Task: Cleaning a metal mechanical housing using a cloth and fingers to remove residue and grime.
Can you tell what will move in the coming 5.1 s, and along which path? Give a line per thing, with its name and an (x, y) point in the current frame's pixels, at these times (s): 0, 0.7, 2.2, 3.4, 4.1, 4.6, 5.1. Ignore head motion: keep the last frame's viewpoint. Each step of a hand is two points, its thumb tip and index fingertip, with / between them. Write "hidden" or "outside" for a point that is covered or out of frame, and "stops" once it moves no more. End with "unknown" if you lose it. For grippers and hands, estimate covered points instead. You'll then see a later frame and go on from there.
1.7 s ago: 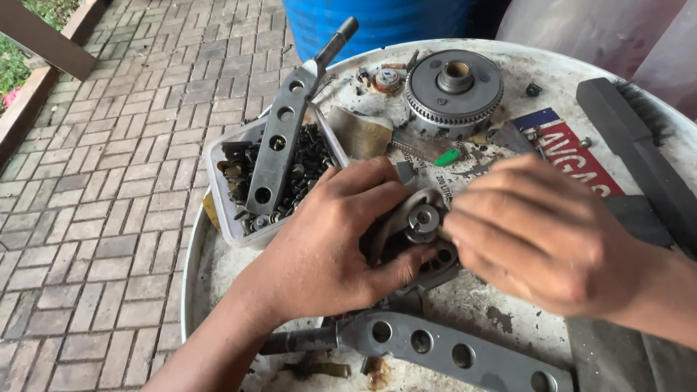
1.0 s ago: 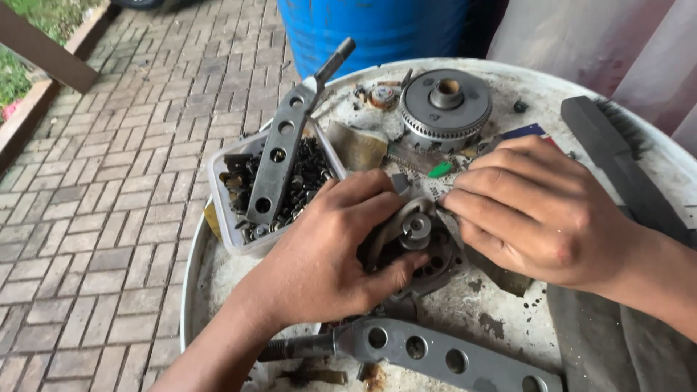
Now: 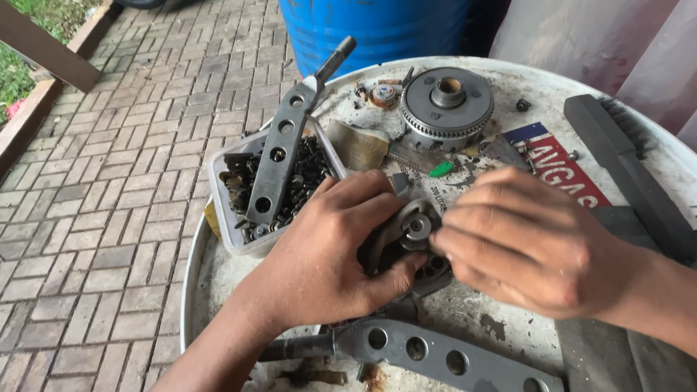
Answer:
dirty beige cloth: (387, 232) (389, 232) (387, 199) (391, 233) (401, 230) (403, 238) (404, 239)
metal housing with central shaft: (419, 255) (421, 259) (418, 255) (418, 255) (419, 268) (418, 275) (419, 278)
small folded gray sandpaper piece: hidden (440, 227) (459, 209) (462, 202) (442, 235) (444, 230) (447, 231)
left hand: (418, 262)/(404, 233) (400, 269)/(400, 238) (361, 205)/(393, 199) (376, 233)/(391, 241) (398, 235)/(413, 232) (408, 243)/(421, 230) (411, 244)/(418, 224)
right hand: (438, 247)/(437, 238) (444, 240)/(443, 229) (462, 239)/(448, 232) (471, 232)/(455, 220) (458, 291)/(437, 260) (438, 273)/(441, 256) (440, 267)/(455, 266)

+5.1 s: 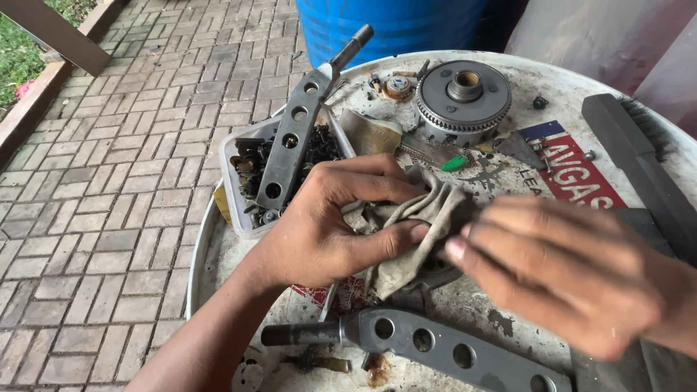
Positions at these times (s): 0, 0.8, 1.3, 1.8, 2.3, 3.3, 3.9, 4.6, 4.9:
dirty beige cloth: (419, 226) (416, 221) (418, 221) (427, 216) (424, 219) (425, 219) (419, 216) (426, 224) (405, 221)
small folded gray sandpaper piece: (462, 221) (452, 221) (461, 212) (475, 179) hidden hidden hidden hidden (453, 228)
left hand: (427, 231)/(434, 213) (418, 218)/(430, 214) (422, 219)/(426, 220) (415, 224)/(444, 208) (413, 224)/(435, 215) (418, 226)/(437, 210) (407, 224)/(429, 219) (426, 231)/(426, 217) (404, 199)/(427, 213)
right hand: (452, 257)/(468, 256) (455, 261)/(463, 254) (459, 240)/(463, 239) (489, 215)/(478, 201) (468, 262)/(457, 238) (452, 268)/(454, 246) (444, 267)/(456, 260) (465, 299)/(458, 269) (483, 310)/(460, 277)

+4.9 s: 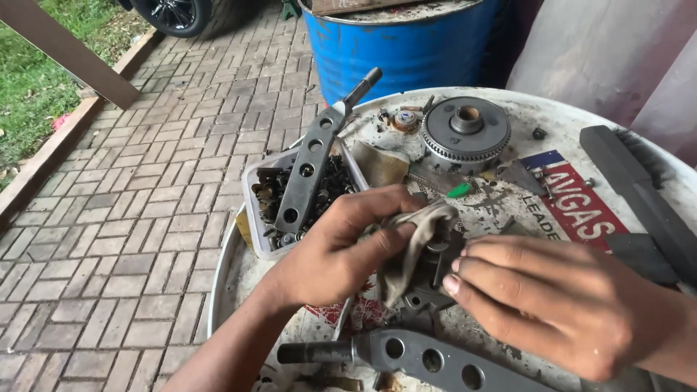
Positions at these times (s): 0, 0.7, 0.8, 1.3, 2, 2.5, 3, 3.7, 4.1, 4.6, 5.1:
dirty beige cloth: (412, 242) (421, 250) (423, 246) (391, 219) (415, 237) (434, 234) (432, 234) (423, 233) (443, 233) (399, 215) (435, 244)
metal housing with central shaft: (432, 278) (432, 278) (432, 278) (432, 278) (432, 278) (427, 283) (427, 284) (433, 279) (447, 280) (432, 267) (446, 280)
small folded gray sandpaper piece: (455, 248) (459, 241) (459, 240) (462, 234) (456, 235) hidden hidden (472, 218) (472, 210) (466, 221) (468, 212)
left hand: (410, 222)/(431, 235) (421, 237)/(441, 235) (418, 224)/(437, 237) (379, 189)/(408, 192) (411, 208)/(422, 220) (422, 244)/(445, 230) (425, 248)/(444, 229) (421, 257)/(439, 235) (449, 255)/(445, 222) (383, 222)/(391, 231) (455, 263)/(446, 223)
right hand: (484, 324)/(463, 294) (469, 312)/(459, 284) (475, 284)/(459, 258) (465, 282)/(467, 269) (457, 295)/(456, 271) (466, 312)/(450, 280) (455, 302)/(457, 281) (465, 252)/(462, 246) (469, 241)/(482, 246) (468, 248)/(467, 237) (469, 245)/(488, 250)

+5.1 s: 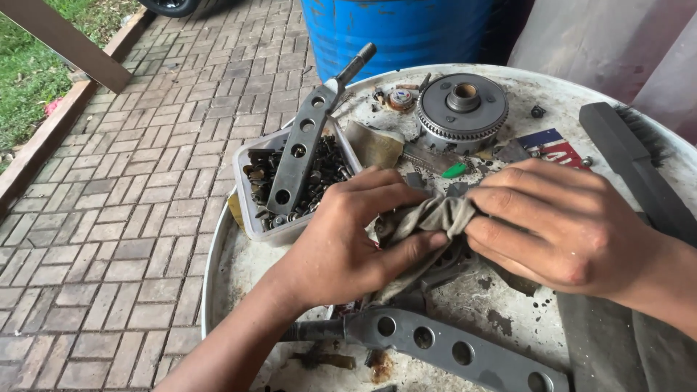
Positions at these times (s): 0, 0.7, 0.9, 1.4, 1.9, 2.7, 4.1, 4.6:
dirty beige cloth: (425, 223) (361, 195) (398, 230) (415, 230) (421, 236) (425, 223) (409, 249) (448, 259)
metal housing with central shaft: (436, 259) (429, 249) (429, 249) (441, 249) (441, 246) (438, 245) (437, 239) (434, 230)
small folded gray sandpaper piece: (458, 191) (465, 196) (466, 195) (464, 198) (463, 196) (464, 202) (474, 193) (470, 203)
left hand: (444, 242)/(436, 201) (351, 200)/(354, 215) (403, 253)/(409, 240) (432, 257)/(437, 240) (430, 252)/(445, 230) (444, 244)/(425, 219) (421, 273)/(428, 178) (442, 239)/(436, 207)
right hand: (460, 224)/(478, 229) (471, 219)/(472, 207) (472, 217)/(472, 209) (468, 226)/(467, 217) (472, 224)/(472, 215) (470, 231)/(474, 219) (485, 220)/(484, 212) (480, 226)/(482, 216)

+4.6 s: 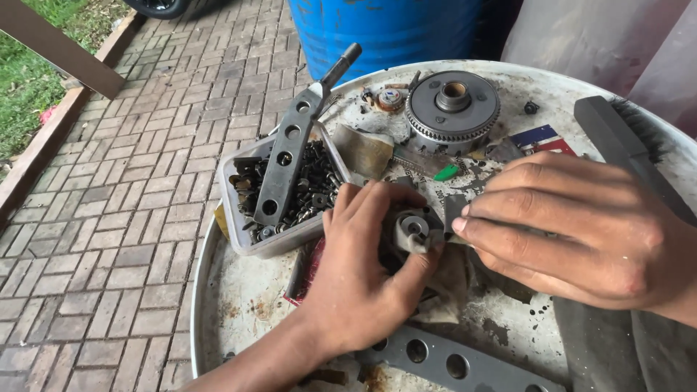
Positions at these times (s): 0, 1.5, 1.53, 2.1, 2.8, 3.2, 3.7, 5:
dirty beige cloth: (436, 272) (405, 276) (403, 275) (383, 259) (425, 292) (439, 296) (439, 289) (413, 277)
metal housing with central shaft: (419, 242) (418, 254) (418, 254) (418, 254) (418, 254) (415, 235) (417, 235) (415, 218)
left hand: (427, 252)/(422, 216) (373, 233)/(401, 196) (372, 236)/(400, 196) (380, 252)/(403, 198) (403, 271)/(405, 264) (431, 280)/(417, 265) (409, 274)/(417, 260) (381, 243)/(363, 274)
right hand: (467, 238)/(469, 227) (463, 251)/(464, 241) (463, 251)/(464, 240) (459, 249)/(463, 236) (461, 254)/(460, 237) (489, 300)/(484, 299) (475, 257)/(477, 260) (493, 219)/(501, 217)

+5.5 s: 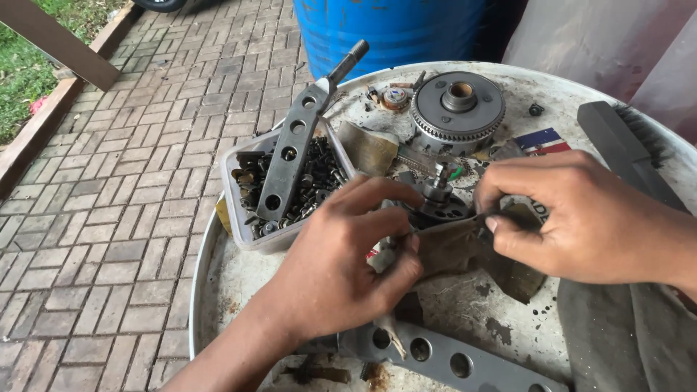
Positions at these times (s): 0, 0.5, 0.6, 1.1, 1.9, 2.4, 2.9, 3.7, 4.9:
dirty beige cloth: (436, 256) (412, 306) stops
metal housing with central shaft: (433, 207) (436, 216) (436, 216) (435, 224) (420, 256) (400, 249) (404, 249) (400, 253) (389, 260)
small folded gray sandpaper piece: hidden (507, 205) (501, 204) (469, 202) (458, 217) (438, 237) (443, 224) (439, 200) (430, 224)
left hand: (416, 244)/(406, 247) (413, 258)/(366, 273) (446, 256)/(426, 185) (436, 261)/(432, 204) (437, 210)/(431, 230) (421, 226)/(408, 230) (426, 234)/(390, 239) (427, 215)/(395, 241) (423, 215)/(381, 232)
right hand: (492, 221)/(497, 223) (499, 213)/(489, 204) (496, 204)/(486, 195) (478, 213)/(474, 203) (472, 234)/(471, 227) (446, 285)/(442, 263) (451, 283)/(442, 261) (443, 250)/(434, 235) (447, 290)/(423, 259)

